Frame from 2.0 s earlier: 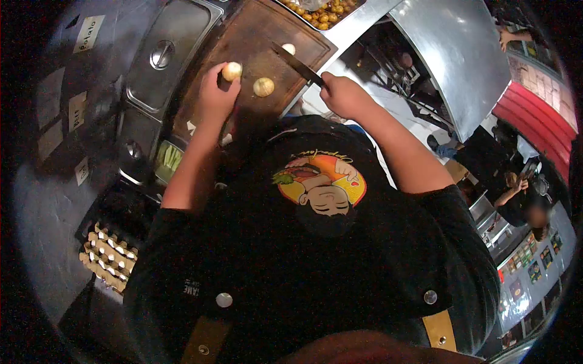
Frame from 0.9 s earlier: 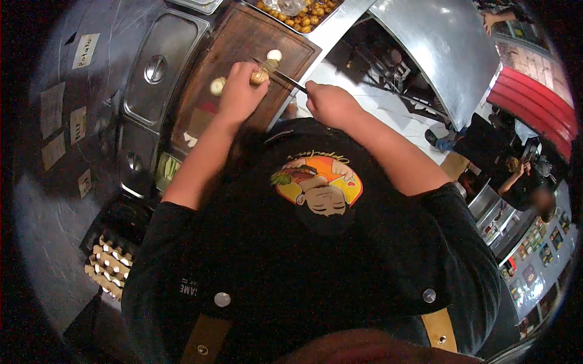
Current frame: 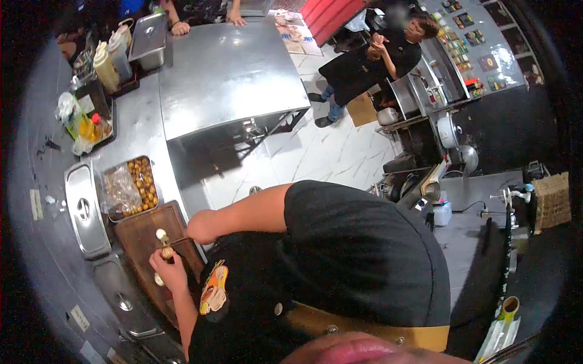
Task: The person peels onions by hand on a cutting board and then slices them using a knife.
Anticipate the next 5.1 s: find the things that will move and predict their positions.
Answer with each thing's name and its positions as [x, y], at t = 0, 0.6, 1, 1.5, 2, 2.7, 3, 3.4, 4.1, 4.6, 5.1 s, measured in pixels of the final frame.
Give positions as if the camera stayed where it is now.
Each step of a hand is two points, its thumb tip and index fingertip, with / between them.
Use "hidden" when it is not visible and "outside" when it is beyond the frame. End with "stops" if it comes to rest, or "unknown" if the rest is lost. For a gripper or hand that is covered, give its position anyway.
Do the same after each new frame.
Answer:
kitchen knife with wooden handle: [180, 240] [212, 197] [283, 161] [310, 156] [283, 143] [223, 196] [224, 199] [225, 193] [224, 195] [224, 199] [197, 207]
right hand: [202, 237]/[198, 233] [236, 194]/[235, 192] [298, 166]/[298, 164] [325, 159]/[324, 158] [311, 144]/[306, 140] [247, 194]/[246, 193] [248, 197]/[248, 195] [248, 193]/[250, 192] [247, 195]/[248, 193] [245, 199]/[247, 196] [224, 206]/[220, 204]

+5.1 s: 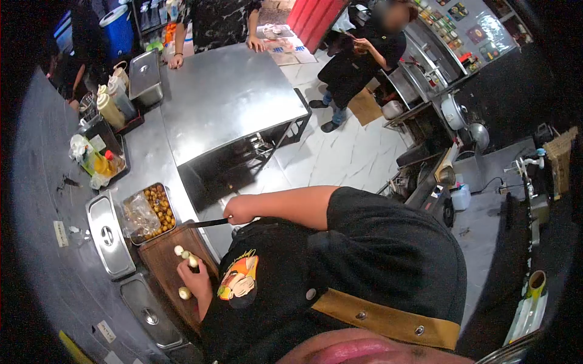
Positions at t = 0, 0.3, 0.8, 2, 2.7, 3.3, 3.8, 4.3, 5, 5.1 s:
kitchen knife with wooden handle: [210, 223] [194, 235] [194, 251] [189, 254] [201, 246] [187, 248] [197, 256] stops
left hand: [199, 259]/[188, 258] [198, 258]/[185, 256] [196, 259]/[184, 258] [197, 258]/[185, 257] [202, 270]/[189, 267] [199, 266]/[186, 265] stops
right hand: [233, 220]/[230, 218] [210, 232]/[208, 229] [211, 247]/[211, 242] [207, 249]/[204, 245] [217, 238]/[215, 234] [200, 241]/[201, 238] [212, 247]/[210, 245] [217, 251]/[213, 249] stops

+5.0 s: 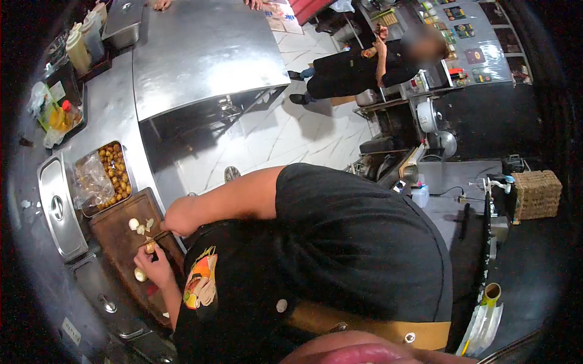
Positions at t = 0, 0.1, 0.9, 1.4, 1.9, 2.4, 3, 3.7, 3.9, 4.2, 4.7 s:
small yellow onion: [150, 248] [150, 248] [152, 247] [151, 252] [149, 252] [149, 251] [151, 251] [150, 249] [149, 250] [151, 253] [155, 262]
left hand: [154, 244]/[145, 243] [154, 244]/[145, 243] [155, 244]/[145, 243] [154, 249]/[143, 250] [153, 250]/[142, 250] [153, 249]/[142, 249] [155, 249]/[143, 249] [154, 249]/[143, 248] [154, 249]/[142, 248] [156, 253]/[143, 251] [157, 259]/[144, 255]

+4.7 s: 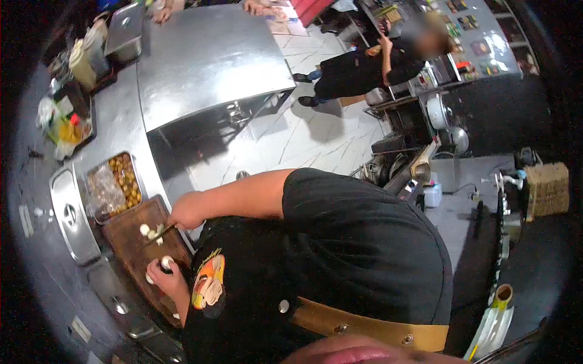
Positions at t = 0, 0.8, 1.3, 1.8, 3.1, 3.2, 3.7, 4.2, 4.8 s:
kitchen knife with wooden handle: [163, 232] [171, 226] [174, 207] [184, 228] [173, 242] [173, 242] [168, 247] [167, 249] [173, 238]
left hand: [169, 260]/[156, 257] [148, 248]/[140, 240] [151, 263]/[143, 256] [171, 258]/[158, 253] [167, 261]/[158, 252] [167, 260]/[159, 251] [166, 259]/[158, 249] [167, 257]/[158, 248] [168, 258]/[161, 245]
right hand: [183, 226]/[180, 224] [194, 210]/[192, 206] [199, 201]/[189, 194] [198, 216]/[193, 211] [188, 225]/[185, 223] [188, 225]/[184, 224] [178, 231]/[177, 228] [176, 235]/[178, 232] [185, 224]/[182, 221]

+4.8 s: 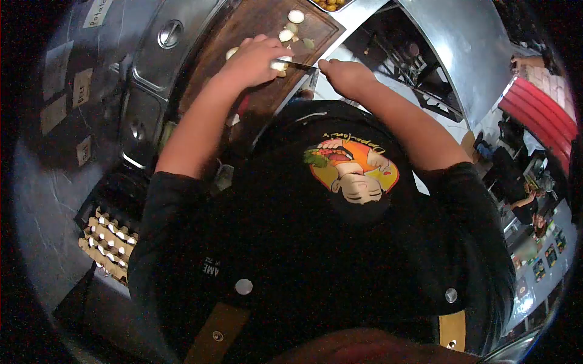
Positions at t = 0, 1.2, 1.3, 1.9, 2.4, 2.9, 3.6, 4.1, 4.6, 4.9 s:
kitchen knife with wooden handle: [301, 65] [291, 73] [295, 60] [281, 76] [278, 77] [271, 73] [307, 68] [304, 5] [306, 8] [316, 22]
small yellow onion: [231, 54] [245, 72] [250, 73] [260, 71] [264, 70] [265, 69] [263, 71] [263, 73] [268, 86] [291, 80]
small yellow onion: [281, 64] [261, 44] stops
left hand: [275, 69]/[288, 53] [246, 78]/[241, 61] [252, 79]/[248, 61] [260, 77]/[262, 59] [262, 77]/[264, 62] [264, 77]/[266, 59] [266, 78]/[256, 53] [271, 77]/[253, 69] [271, 87]/[263, 76] [295, 84]/[285, 66]
right hand: [329, 74]/[326, 67] [334, 77]/[333, 74] [333, 70]/[336, 68] [328, 77]/[329, 73] [326, 76]/[324, 73] [312, 73]/[316, 76] [338, 77]/[340, 73] [330, 26]/[331, 8] [327, 28]/[328, 16] [324, 82]/[320, 62]

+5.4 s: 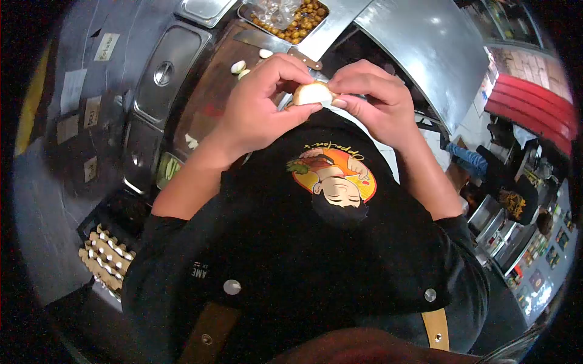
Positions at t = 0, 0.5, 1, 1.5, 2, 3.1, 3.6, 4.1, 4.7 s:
small yellow onion: [312, 94] [326, 89] [319, 93] [318, 90] [322, 72] [310, 79] [275, 87] [213, 96] [212, 94]
onion half: [246, 94] [246, 94] [246, 94] [246, 94] [246, 94] [246, 94] [246, 94] [246, 94] [262, 90]
brown onion skin: hidden [341, 85] [336, 83] [339, 87] [341, 80] [332, 83] [308, 75] [335, 88] [327, 87]
left hand: [314, 107]/[310, 81] [320, 104]/[320, 76] [311, 105]/[314, 75] [306, 95]/[316, 73] [325, 82]/[327, 59] [312, 88]/[323, 62] [271, 82]/[281, 77] [222, 92]/[215, 83] [265, 95]/[259, 81]
right hand: [337, 101]/[335, 89] [347, 98]/[346, 83] [342, 89]/[344, 77] [340, 97]/[334, 79] [336, 82]/[336, 69] [329, 84]/[324, 66] [315, 76]/[318, 71] [338, 81]/[329, 80] [303, 98]/[307, 85]

